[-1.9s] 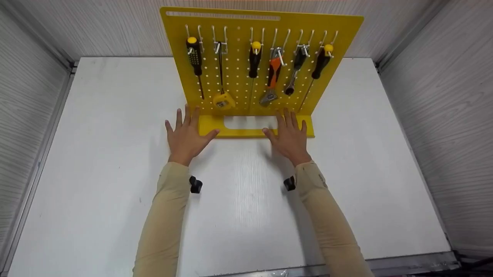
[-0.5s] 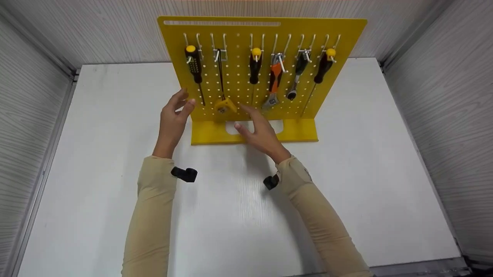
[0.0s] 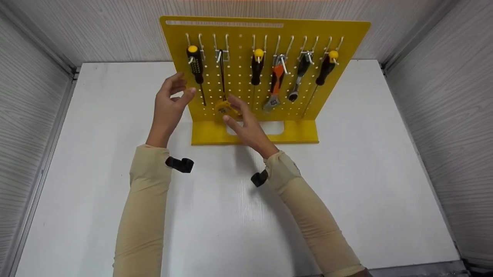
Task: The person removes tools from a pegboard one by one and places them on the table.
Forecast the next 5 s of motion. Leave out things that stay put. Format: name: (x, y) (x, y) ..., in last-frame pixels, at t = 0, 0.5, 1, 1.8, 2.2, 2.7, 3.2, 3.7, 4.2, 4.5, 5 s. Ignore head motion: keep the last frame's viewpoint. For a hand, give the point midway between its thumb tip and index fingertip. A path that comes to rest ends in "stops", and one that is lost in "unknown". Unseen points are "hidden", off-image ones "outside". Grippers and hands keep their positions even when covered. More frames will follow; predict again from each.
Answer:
black screwdriver with yellow dots: (199, 75) (199, 75) (201, 75) (200, 78) (200, 81) (198, 83) (196, 85) (196, 88) (195, 90) (195, 94) (196, 102)
left hand: (187, 78) (191, 70) (194, 61) (192, 63) (192, 62) (193, 60) (192, 61) (191, 64) (188, 66) (188, 71) (186, 85)
right hand: (224, 103) (214, 99) (206, 95) (202, 101) (204, 109) (201, 115) (201, 118) (203, 119) (201, 121) (203, 123) (211, 127)

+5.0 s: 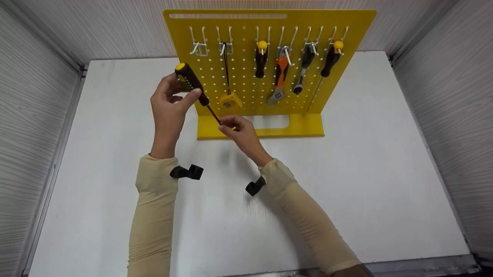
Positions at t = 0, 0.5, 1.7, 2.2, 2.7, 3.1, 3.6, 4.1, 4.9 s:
black screwdriver with yellow dots: (201, 96) (203, 106) (219, 133) (219, 141) (219, 145) (220, 147) (223, 149) stops
left hand: (190, 78) (186, 94) (194, 130) (194, 139) (193, 145) (194, 147) stops
right hand: (216, 120) (228, 121) (247, 132) (245, 139) (244, 144) (245, 145) stops

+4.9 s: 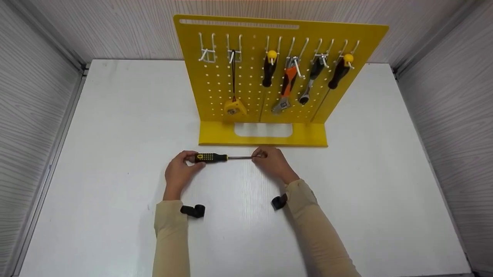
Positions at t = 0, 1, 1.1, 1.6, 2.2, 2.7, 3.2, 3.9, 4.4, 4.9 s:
left hand: (197, 155) (192, 150) (189, 149) (182, 144) (187, 132) (196, 115) (211, 100) (226, 84) (233, 81) (236, 82)
right hand: (249, 155) (250, 152) (251, 151) (255, 145) (260, 136) (255, 130) (249, 120) (244, 115) (240, 111) (237, 111)

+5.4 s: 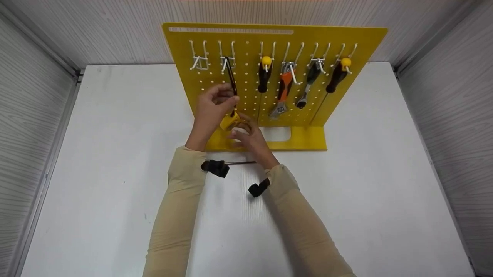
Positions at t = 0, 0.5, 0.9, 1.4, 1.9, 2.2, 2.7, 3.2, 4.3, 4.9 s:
yellow tape measure with strap: (230, 122) (230, 131) (230, 133) (230, 133) (232, 134) (236, 138) (247, 145) (253, 151) (254, 166) (256, 171)
left hand: (233, 89) (233, 89) (235, 92) (231, 92) (220, 93) (215, 99) (209, 119) (206, 137) (199, 159) (195, 167)
right hand: (232, 118) (225, 125) (226, 127) (226, 127) (226, 129) (230, 133) (241, 140) (246, 148) (250, 164) (252, 170)

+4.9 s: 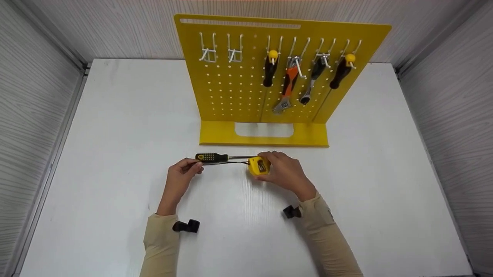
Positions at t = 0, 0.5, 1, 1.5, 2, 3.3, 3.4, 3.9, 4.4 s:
left hand: (199, 160) (198, 163) (197, 164) (196, 163) (196, 164) (192, 163) (191, 163) (185, 160) (183, 146)
right hand: (255, 164) (256, 166) (255, 169) (254, 169) (255, 170) (264, 165) (264, 165) (274, 154) (280, 142)

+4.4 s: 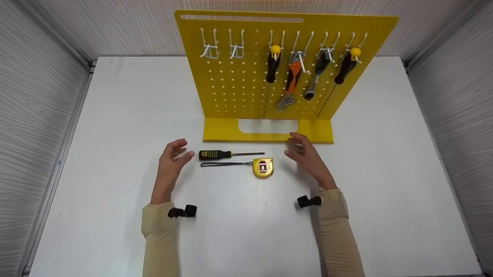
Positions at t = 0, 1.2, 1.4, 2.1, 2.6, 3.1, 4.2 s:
long black screwdriver with yellow cap: (270, 79) (270, 79) (270, 79) (270, 79) (270, 85) (270, 90) (273, 95)
left hand: (186, 143) (217, 121) (228, 119) (249, 105) (256, 99) (267, 90) (274, 80)
right hand: (283, 139) (269, 120) (268, 114) (262, 109) (262, 117) (260, 129) (262, 145)

